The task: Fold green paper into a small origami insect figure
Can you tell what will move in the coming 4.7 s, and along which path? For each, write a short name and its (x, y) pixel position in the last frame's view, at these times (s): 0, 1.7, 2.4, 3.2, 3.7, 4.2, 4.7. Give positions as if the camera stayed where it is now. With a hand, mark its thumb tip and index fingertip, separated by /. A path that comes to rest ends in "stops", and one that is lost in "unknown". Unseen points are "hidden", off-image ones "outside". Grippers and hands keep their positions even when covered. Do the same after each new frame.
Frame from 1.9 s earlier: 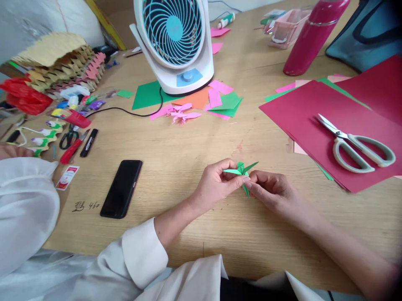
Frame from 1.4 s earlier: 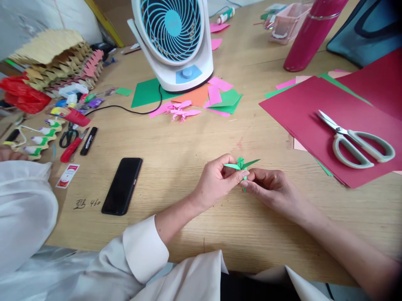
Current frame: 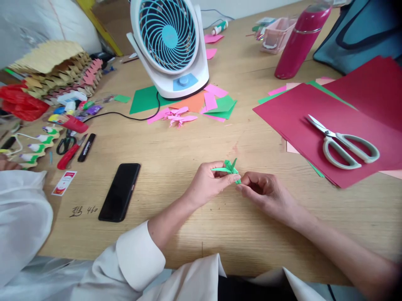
green origami insect: (231, 170) (222, 156) (209, 147) (210, 150) stops
white-handled scissors: (336, 140) (303, 141) (245, 203) (244, 202) (242, 201) (245, 201) (246, 201)
left hand: (247, 178)/(236, 180) (224, 157)/(219, 159) (207, 148)/(207, 152) stops
right hand: (238, 186)/(248, 196) (300, 155)/(295, 150) (249, 211)/(254, 220) (247, 211)/(251, 220) (245, 211)/(250, 220) (245, 207)/(251, 219) (246, 206)/(250, 219)

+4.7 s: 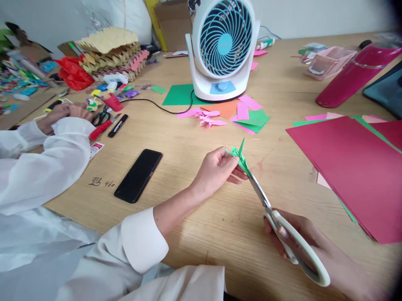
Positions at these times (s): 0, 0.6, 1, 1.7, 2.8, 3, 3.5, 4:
left hand: (241, 158)/(238, 162) (239, 159)/(238, 162) (240, 158)/(238, 161) (244, 162)/(240, 164) (245, 164)/(241, 167) stops
right hand: (269, 226)/(266, 242) (267, 226)/(272, 243) (266, 226)/(283, 248) (267, 224)/(283, 249) (267, 223)/(283, 247) stops

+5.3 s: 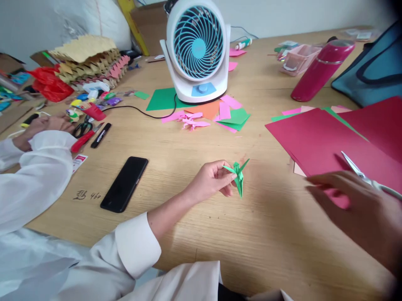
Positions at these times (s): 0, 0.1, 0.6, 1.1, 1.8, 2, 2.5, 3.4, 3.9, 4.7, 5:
green origami insect: (238, 176) (242, 182) (243, 189) (241, 192) (240, 190) (240, 189) (238, 189) (241, 198) (240, 194) stops
left hand: (240, 177)/(233, 178) (244, 183)/(236, 185) (248, 191)/(242, 190) (248, 197)/(238, 195) (248, 190)/(237, 191) (248, 190)/(236, 190) (244, 190)/(236, 189) (250, 198)/(241, 197) (247, 188)/(237, 189) (249, 193)/(239, 195) (250, 193)/(237, 196)
right hand: (286, 193)/(281, 198) (274, 193)/(270, 197) (244, 193)/(247, 199) (242, 195)/(245, 203) (238, 197)/(244, 202) (239, 196)/(243, 201) (241, 197)/(244, 205) (250, 190)/(244, 191) (248, 197)/(248, 194) (250, 205)/(243, 201) (251, 204)/(244, 200)

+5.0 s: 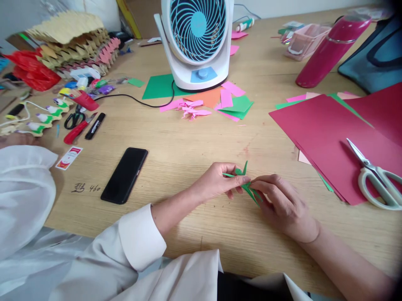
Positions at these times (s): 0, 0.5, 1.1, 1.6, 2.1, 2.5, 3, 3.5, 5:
green origami insect: (244, 181) (245, 183) (244, 180) (247, 180) (248, 178) (247, 177) (248, 178) (247, 174) (259, 178)
left hand: (257, 180)/(242, 184) (249, 181)/(245, 185) (247, 183)/(244, 185) (248, 182)/(245, 185) (250, 182)/(248, 185) (248, 180)/(245, 181) (250, 182)/(246, 180) (248, 177)/(243, 176) (247, 181)/(255, 184)
right hand: (256, 192)/(250, 188) (256, 190)/(252, 190) (249, 185)/(252, 187) (248, 182)/(253, 191) (252, 179)/(255, 187) (248, 183)/(249, 182) (249, 184)/(254, 185) (251, 181)/(252, 180) (261, 174)/(262, 179)

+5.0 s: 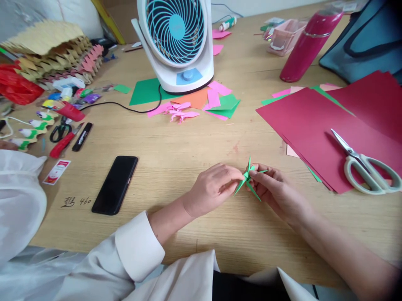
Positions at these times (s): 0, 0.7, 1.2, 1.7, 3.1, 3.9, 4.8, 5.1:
left hand: (236, 180)/(244, 182) (237, 187)/(245, 189) (239, 181)/(237, 182) (238, 179)/(235, 181) (235, 180)/(238, 185) (238, 181)/(235, 182) (243, 182)/(239, 182) (238, 183)/(239, 184)

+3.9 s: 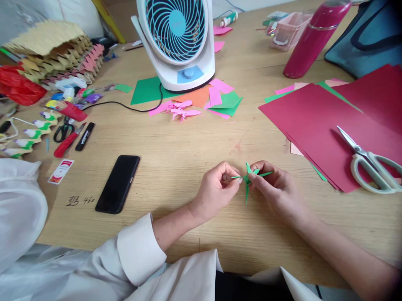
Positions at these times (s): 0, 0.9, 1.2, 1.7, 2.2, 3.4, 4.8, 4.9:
green origami insect: (249, 177) (250, 176) (249, 177) (250, 177) (250, 176) (250, 177) (242, 170) (242, 170)
left hand: (241, 180)/(237, 181) (246, 181)/(242, 181) (240, 182)/(242, 183) (242, 181)/(243, 183) (243, 180)/(240, 183) (247, 181)/(244, 174) (245, 176)/(238, 173) (246, 176)/(238, 174)
right hand: (246, 173)/(251, 177) (248, 172)/(254, 173) (248, 172)/(252, 174) (250, 172)/(253, 173) (247, 175)/(251, 175) (245, 177)/(250, 178) (240, 187)/(243, 179) (240, 185)/(244, 179)

